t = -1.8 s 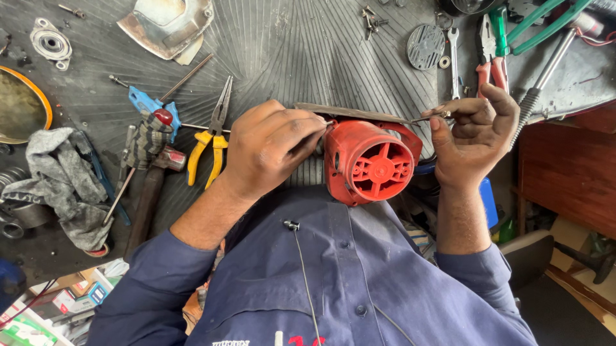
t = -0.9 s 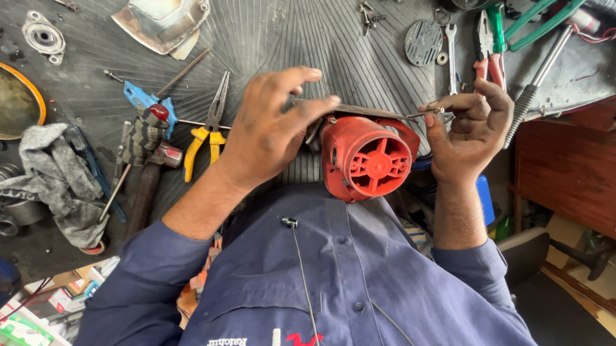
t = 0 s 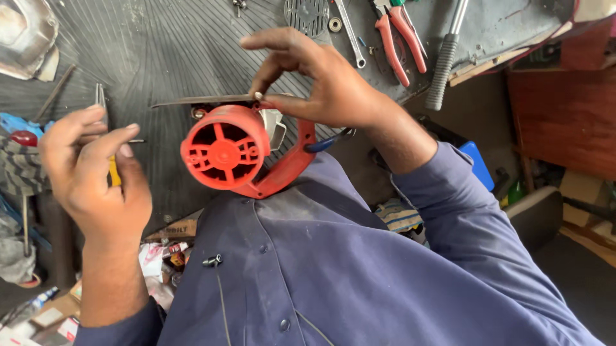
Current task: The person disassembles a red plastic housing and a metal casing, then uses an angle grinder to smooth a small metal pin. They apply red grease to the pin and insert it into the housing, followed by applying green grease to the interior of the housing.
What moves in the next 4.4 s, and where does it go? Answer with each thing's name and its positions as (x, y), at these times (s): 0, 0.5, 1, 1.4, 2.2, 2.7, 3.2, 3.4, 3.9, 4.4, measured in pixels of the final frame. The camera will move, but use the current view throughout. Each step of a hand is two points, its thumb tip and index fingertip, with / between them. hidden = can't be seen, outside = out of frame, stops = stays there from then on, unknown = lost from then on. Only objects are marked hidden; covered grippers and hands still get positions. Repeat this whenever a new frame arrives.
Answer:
red screwdriver with cloth-wrapped handle: (21, 165) (21, 165) (21, 165) (21, 165) (21, 165) (21, 165) (21, 165) (13, 187) outside (148, 277)
long metal screw: (258, 98) (256, 109) (256, 111) hidden hidden hidden hidden hidden hidden hidden
left hand: (121, 146)/(131, 134) (145, 192)/(150, 182) (161, 208)/(164, 200) (174, 202)/(178, 193) (245, 172)/(233, 177) (247, 173)/(231, 179) (216, 182)/(206, 185) (57, 213)/(21, 205) (52, 246)/(49, 248) (221, 216)/(218, 217)
right hand: (265, 106)/(251, 46) (264, 110)/(240, 68) (262, 112)/(232, 75) (290, 93)/(278, 72) (314, 85)/(309, 75) (319, 79)/(315, 64) (328, 81)/(325, 67) (340, 65)/(344, 58) (341, 82)/(339, 72) (319, 115)/(310, 112)

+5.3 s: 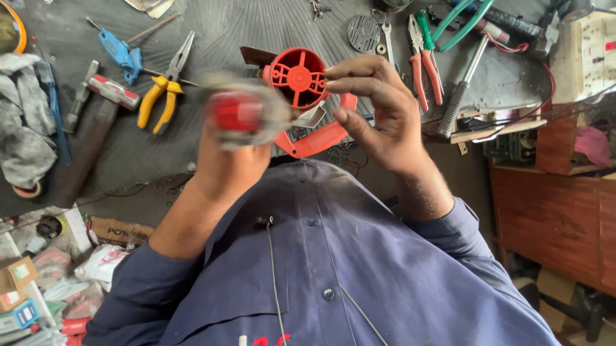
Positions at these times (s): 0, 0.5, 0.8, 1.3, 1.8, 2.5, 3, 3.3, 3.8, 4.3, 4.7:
red plastic power tool housing: (303, 94) (292, 82) (291, 75) (297, 72) (293, 70) (285, 68) (277, 72) stops
red screwdriver with cloth-wrapped handle: (245, 111) (352, 135) (332, 110) (343, 95) (336, 102) (311, 116) (325, 120) (310, 124) (332, 101) (315, 106) (323, 107)
left hand: (281, 117)/(282, 107) (299, 124)/(305, 111) (302, 125)/(298, 106) (300, 117)/(296, 103) (299, 120)/(294, 106) (284, 119)/(291, 108) (298, 118)/(295, 109) (304, 118)/(293, 106) (307, 113)/(294, 105) (307, 115)/(299, 104) (306, 114)/(291, 108)
right hand: (333, 114)/(332, 89) (294, 131)/(304, 107) (283, 129)/(304, 100) (284, 120)/(311, 90) (274, 130)/(306, 90) (290, 137)/(292, 111) (297, 146)/(290, 118) (287, 140)/(293, 104) (296, 132)/(298, 101) (295, 128)/(295, 97) (295, 127)/(297, 98)

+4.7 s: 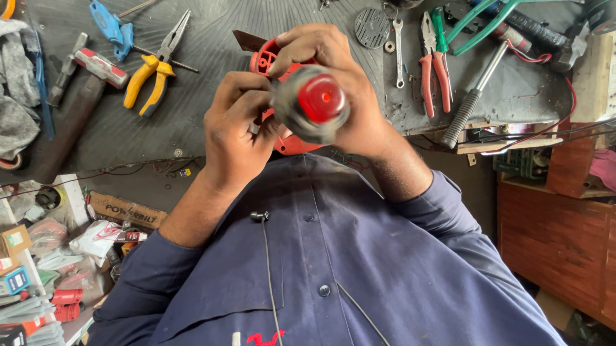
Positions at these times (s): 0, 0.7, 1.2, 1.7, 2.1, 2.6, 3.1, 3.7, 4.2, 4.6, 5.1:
red plastic power tool housing: (266, 62) (271, 64) (267, 59) (292, 77) (343, 92) (282, 80) (285, 88) (282, 84) (266, 85) (280, 100) (272, 100)
red screwdriver with cloth-wrapped handle: (314, 103) (274, 116) (285, 102) (249, 110) (256, 68) (313, 83) (285, 111) hidden hidden hidden hidden
left hand: (293, 109)/(277, 101) (287, 113)/(282, 97) (226, 115)/(216, 63) (287, 100)/(295, 114) (303, 85)/(274, 106) (309, 50)/(322, 84) (272, 91)/(294, 100) (286, 85)/(302, 105) (349, 172)/(308, 143) (245, 82)/(252, 114) (284, 124)/(297, 126)
right hand: (275, 122)/(278, 91) (280, 113)/(279, 101) (278, 113)/(286, 91) (270, 125)/(269, 93) (262, 118)/(263, 73) (281, 112)/(281, 74) (326, 54)/(289, 35) (299, 112)/(288, 46) (293, 76)/(288, 57) (289, 103)/(275, 55) (290, 73)/(284, 53)

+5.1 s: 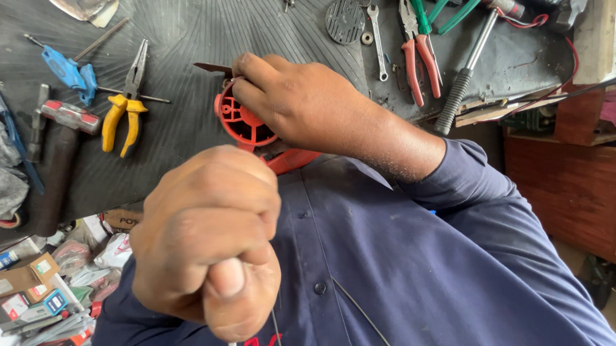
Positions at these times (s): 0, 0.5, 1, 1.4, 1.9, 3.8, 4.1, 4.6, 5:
red plastic power tool housing: (250, 123) (246, 117) (257, 112) (258, 118) (262, 114) (287, 139) stops
red screwdriver with cloth-wrapped handle: hidden hidden hidden (254, 159) hidden (177, 87) (177, 87) (177, 87) hidden
left hand: (236, 250)/(257, 225) (223, 278)/(228, 269) (254, 271)/(253, 259) (291, 323)/(259, 268) (199, 313)/(205, 303) (181, 124)/(159, 96) (167, 124)/(146, 100) (306, 67)/(307, 56) (280, 75)/(275, 87)
right hand: (258, 108)/(248, 89) (263, 120)/(252, 93) (264, 138)/(260, 73) (251, 153)/(263, 78) (248, 161)/(265, 78) unknown

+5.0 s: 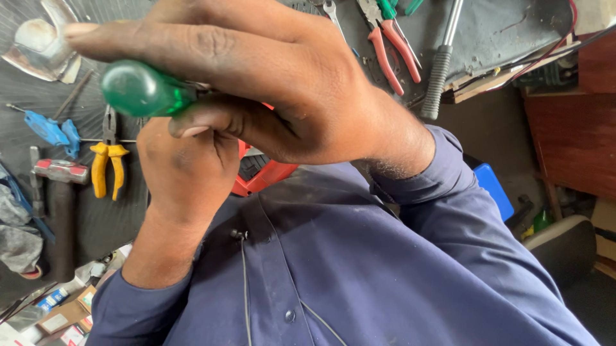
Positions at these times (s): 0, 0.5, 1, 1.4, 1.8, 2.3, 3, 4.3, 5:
green-handled screwdriver: (144, 90) (145, 100) (144, 101) (143, 103) (154, 145) (169, 132) (179, 124) (164, 137) (161, 135)
left hand: (225, 104)/(222, 117) (224, 104)/(217, 129) (227, 106)/(216, 130) (225, 109)/(219, 127) (245, 105)/(209, 85) (218, 109)/(211, 92) (227, 107)/(212, 104) (231, 110)/(214, 109) (234, 108)/(217, 110)
right hand: (229, 146)/(147, 46) (236, 145)/(151, 58) (226, 151)/(163, 81) (218, 158)/(172, 97) (215, 182)/(182, 117) (230, 136)/(190, 101) (219, 146)/(230, 103) (217, 144)/(208, 114) (217, 142)/(209, 115)

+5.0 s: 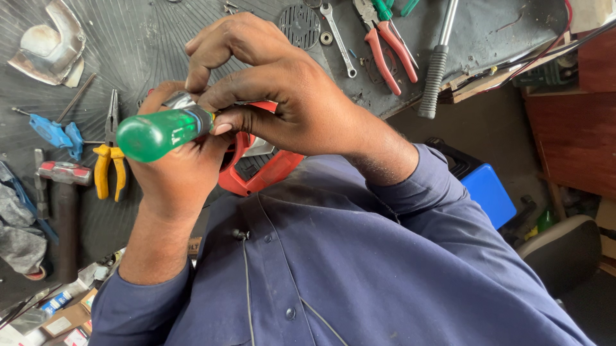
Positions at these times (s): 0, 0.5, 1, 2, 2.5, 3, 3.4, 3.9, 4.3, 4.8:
red plastic power tool housing: (252, 160) (252, 160) (252, 160) (256, 153) (262, 155) (264, 157) (267, 155) (266, 163) (264, 157) (258, 157)
green-handled screwdriver: (161, 134) (168, 130) (163, 140) (164, 139) (164, 138) (172, 152) (178, 163) (172, 149) (171, 151) (161, 139)
left hand: (232, 108)/(215, 110) (231, 109)/(205, 109) (233, 110)/(207, 101) (184, 94)/(204, 83) (175, 130)/(192, 115) (176, 106)/(212, 114) (162, 145)/(202, 122) (140, 131)/(195, 105) (131, 147)/(189, 105) (100, 107)/(182, 70)
right hand: (214, 140)/(206, 114) (214, 137)/(220, 110) (210, 141)/(210, 110) (236, 114)/(240, 99) (235, 119)/(236, 95) (248, 119)/(231, 109) (239, 124)/(239, 95) (247, 119)/(226, 103) (238, 121)/(235, 98) (228, 125)/(220, 93)

